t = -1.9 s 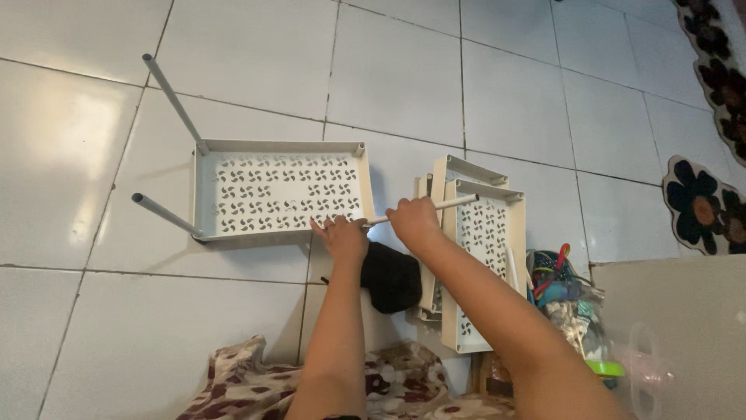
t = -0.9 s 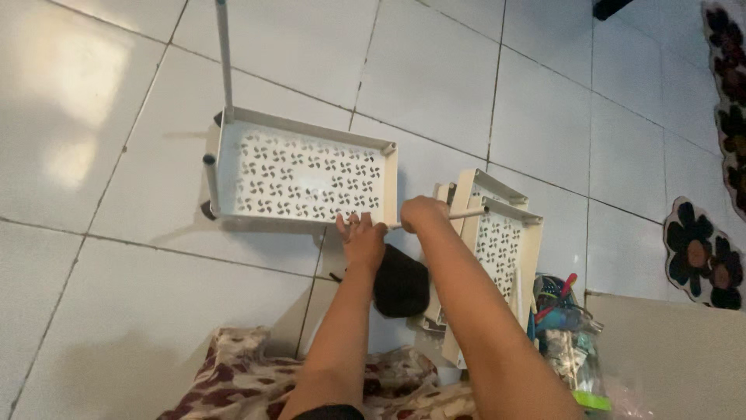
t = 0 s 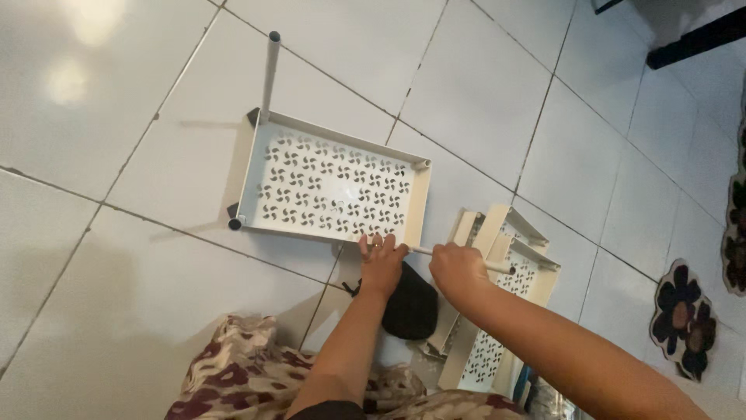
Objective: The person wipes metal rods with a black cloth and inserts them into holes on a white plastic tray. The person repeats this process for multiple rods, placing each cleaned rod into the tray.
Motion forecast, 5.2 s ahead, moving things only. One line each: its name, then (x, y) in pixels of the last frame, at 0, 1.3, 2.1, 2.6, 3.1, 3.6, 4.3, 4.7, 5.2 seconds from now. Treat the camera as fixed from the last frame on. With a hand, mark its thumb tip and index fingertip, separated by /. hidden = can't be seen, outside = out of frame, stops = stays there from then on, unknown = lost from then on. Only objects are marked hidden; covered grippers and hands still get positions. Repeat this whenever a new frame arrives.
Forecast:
white perforated plastic tray with legs: (335, 187) (396, 257) stops
light gray metal rod: (462, 259) (523, 285) stops
light gray metal rod: hidden hidden (548, 355) outside outside hidden outside outside outside
black cloth: (410, 306) (410, 306) (441, 307) (539, 353) outside (568, 263) (601, 248) (662, 323) (681, 347)
left hand: (402, 255)/(405, 254) (416, 304)/(427, 286) (448, 291)/(439, 288) (598, 314)/(588, 294) outside (697, 136)/(682, 168) (633, 277)/(577, 274) (629, 395)/(556, 369) (592, 261)/(583, 272)
right hand: (446, 268)/(447, 263) (534, 318)/(542, 302) (543, 349)/(540, 347) outside outside (510, 269)/(564, 204) (602, 270)/(609, 242) (710, 329)/(703, 317) outside/(713, 308)

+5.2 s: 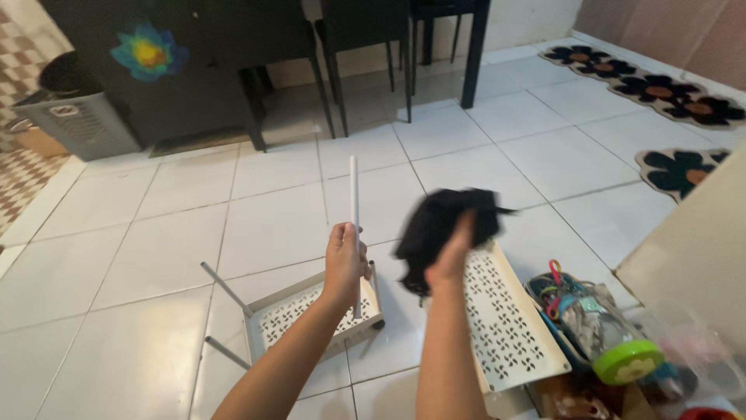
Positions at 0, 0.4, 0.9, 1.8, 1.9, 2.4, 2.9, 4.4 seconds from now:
light gray metal rod: (354, 237) (400, 265) (367, 234) (365, 228) (359, 231) (325, 230) (343, 268) (404, 237)
black cloth: (443, 230) (418, 234) (479, 233) (367, 259) (362, 265) (368, 284) (383, 280) (386, 251)
left hand: (348, 228)/(359, 236) (400, 264)/(399, 266) (371, 247)/(367, 243) (370, 225)/(366, 217) (370, 223)/(368, 222) (304, 195)/(316, 200) (351, 228)/(357, 220) (390, 265)/(392, 260)
right hand: (473, 212)/(447, 200) (426, 216)/(448, 224) (507, 209)/(489, 206) (347, 239)/(355, 230) (341, 242)/(351, 236) (355, 269)/(360, 270) (389, 225)/(388, 226) (410, 205)/(430, 201)

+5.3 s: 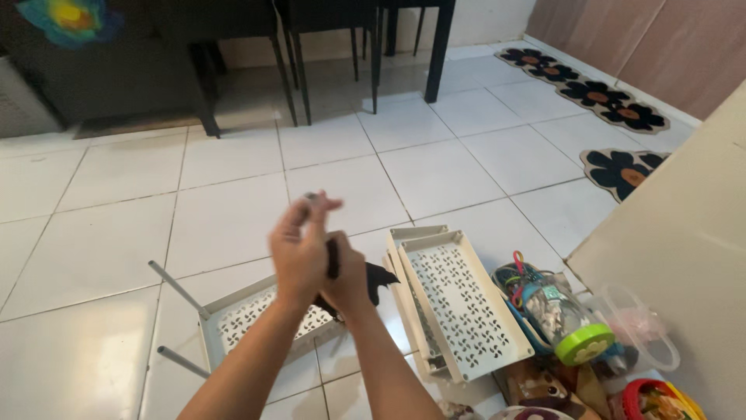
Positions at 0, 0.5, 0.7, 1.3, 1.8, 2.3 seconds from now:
light gray metal rod: (321, 231) (314, 219) (309, 206) (384, 249) (334, 254) (368, 237)
black cloth: (359, 278) (348, 315) (335, 303) (374, 261) (446, 247) (359, 261)
left hand: (322, 202)/(335, 203) (321, 220)/(330, 219) (322, 218)/(331, 213) (363, 280)/(365, 274) (334, 249)/(336, 274) (358, 256)/(364, 242)
right hand: (308, 258)/(324, 244) (312, 274)/(324, 268) (322, 269)/(332, 265) (400, 214)/(409, 209) (512, 207)/(487, 207) (387, 203)/(399, 197)

